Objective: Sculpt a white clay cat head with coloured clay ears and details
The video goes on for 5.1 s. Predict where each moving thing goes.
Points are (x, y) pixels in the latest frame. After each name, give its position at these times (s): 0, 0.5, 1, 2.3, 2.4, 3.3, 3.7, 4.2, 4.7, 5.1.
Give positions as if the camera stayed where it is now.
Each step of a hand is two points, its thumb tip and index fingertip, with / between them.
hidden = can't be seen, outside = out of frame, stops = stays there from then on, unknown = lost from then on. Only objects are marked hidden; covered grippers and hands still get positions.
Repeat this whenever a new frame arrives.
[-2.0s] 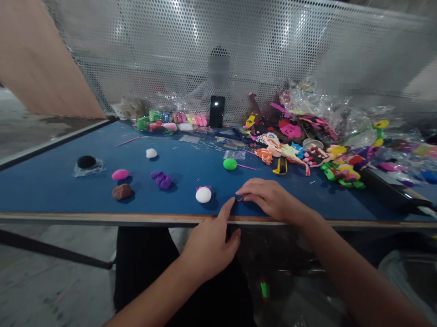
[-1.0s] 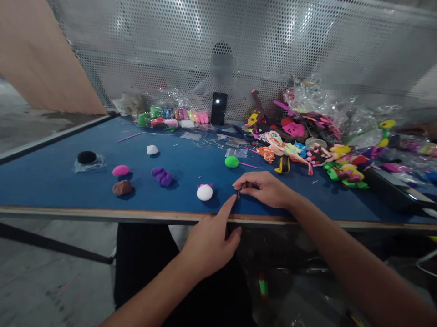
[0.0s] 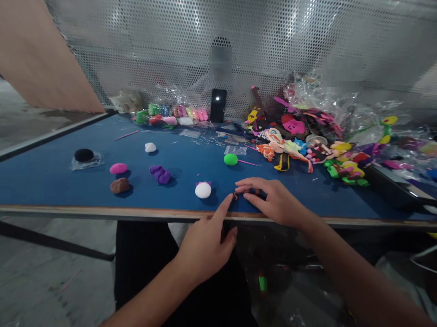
tiny dark clay detail: (235, 195) (235, 196) (235, 196) (235, 196) (235, 196) (231, 197) (220, 204) (203, 222) (225, 208) (221, 203)
left hand: (233, 228)/(230, 195) (233, 231)/(230, 200) (233, 230)/(231, 199) (234, 228)/(232, 196) (233, 229)/(231, 196) (209, 265)/(215, 238) (200, 253)/(205, 230) (189, 221)/(195, 204) (207, 194)/(187, 166) (200, 195)/(180, 165)
right hand: (247, 195)/(235, 187) (251, 198)/(240, 186) (248, 198)/(240, 186) (249, 198)/(237, 190) (249, 198)/(236, 191) (236, 198)/(230, 187) (224, 205)/(222, 189) (212, 223)/(209, 208) (230, 209)/(242, 190) (225, 205)/(238, 187)

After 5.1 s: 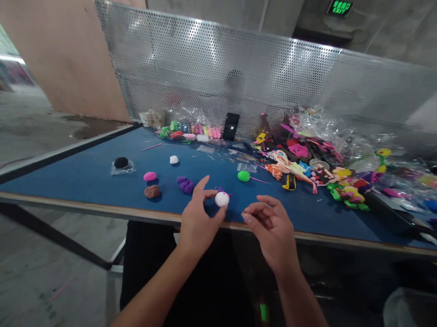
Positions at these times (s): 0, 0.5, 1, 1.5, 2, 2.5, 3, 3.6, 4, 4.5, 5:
white clay cat head with purple ears: (222, 199) (224, 204) (226, 208) (215, 210) (218, 195) stops
brown clay lump: (152, 192) (152, 192) (152, 192) (152, 192) (152, 192) (152, 192) (181, 224) (191, 232) (195, 227) (185, 236) (188, 234)
tiny dark clay detail: (243, 213) (229, 214) (229, 217) hidden hidden hidden hidden hidden hidden hidden hidden
left hand: (223, 205)/(209, 178) (229, 215)/(207, 185) (232, 218)/(211, 189) (220, 220)/(200, 192) (219, 203)/(211, 183) (172, 199)/(160, 184) (172, 220)/(183, 225) (193, 229)/(187, 233) (192, 222)/(199, 217) (201, 230)/(199, 238) (194, 226)/(198, 221)
right hand: (247, 215)/(257, 200) (232, 216)/(243, 204) (230, 220)/(234, 216) (245, 271)/(244, 269) (238, 275)/(226, 270) (246, 224)/(240, 219) (207, 235)/(206, 210) (206, 229)/(201, 230) (216, 232)/(207, 225) (207, 235)/(198, 235) (230, 217)/(221, 211)

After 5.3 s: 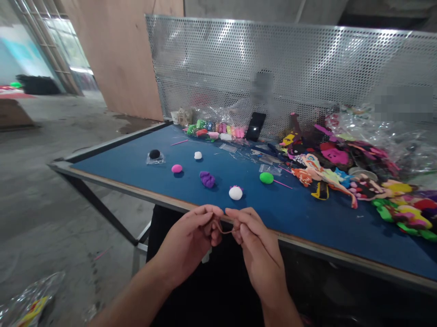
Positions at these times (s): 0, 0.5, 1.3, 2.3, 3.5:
brown clay lump: (212, 225) (208, 219) (169, 183) (172, 185) (172, 185)
small brown clay piece: hidden (245, 218) (250, 226) (246, 223) (226, 227)
left hand: (214, 212)/(221, 217) (212, 212)/(209, 206) (181, 179)/(181, 176) (158, 181)/(158, 177) (216, 227)/(226, 223)
right hand: (242, 224)/(228, 213) (252, 215)/(246, 212) (254, 224)/(257, 221) (245, 226)/(256, 213) (230, 230)/(225, 226)

